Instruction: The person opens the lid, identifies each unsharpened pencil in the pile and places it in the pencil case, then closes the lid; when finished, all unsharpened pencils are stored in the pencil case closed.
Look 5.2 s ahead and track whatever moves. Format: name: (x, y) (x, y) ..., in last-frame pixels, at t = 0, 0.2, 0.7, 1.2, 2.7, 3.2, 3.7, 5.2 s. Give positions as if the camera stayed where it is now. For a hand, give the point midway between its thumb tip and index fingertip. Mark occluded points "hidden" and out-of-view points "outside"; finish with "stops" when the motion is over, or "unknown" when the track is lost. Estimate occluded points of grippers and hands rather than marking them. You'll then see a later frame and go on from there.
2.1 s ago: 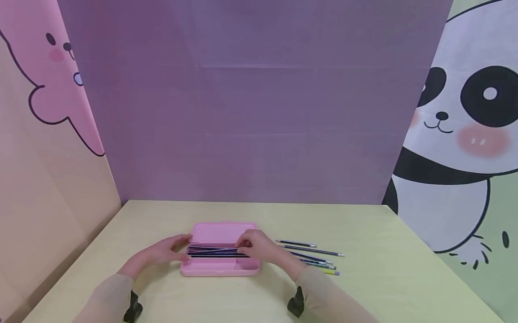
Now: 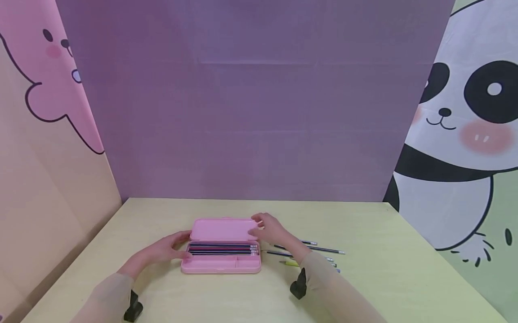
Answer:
right hand: (260, 223) (261, 224) (263, 221) (267, 213) (266, 242) (264, 253) (261, 245) (260, 240)

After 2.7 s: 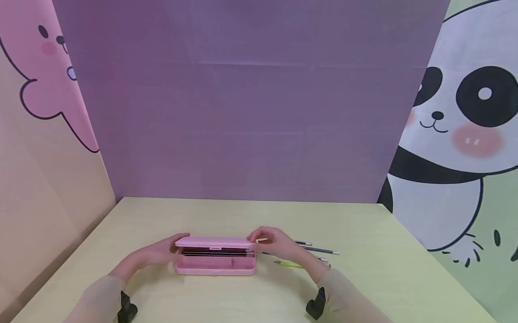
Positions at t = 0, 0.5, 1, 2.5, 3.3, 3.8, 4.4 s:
pink pencil case with hinged lid: (216, 254) (216, 254) (218, 252) (222, 248) (222, 248) (222, 246) (222, 244)
left hand: (202, 241) (203, 241) (206, 242) (215, 238) (215, 239) (216, 237) (214, 235)
right hand: (261, 242) (259, 253) (256, 245) (256, 239) stops

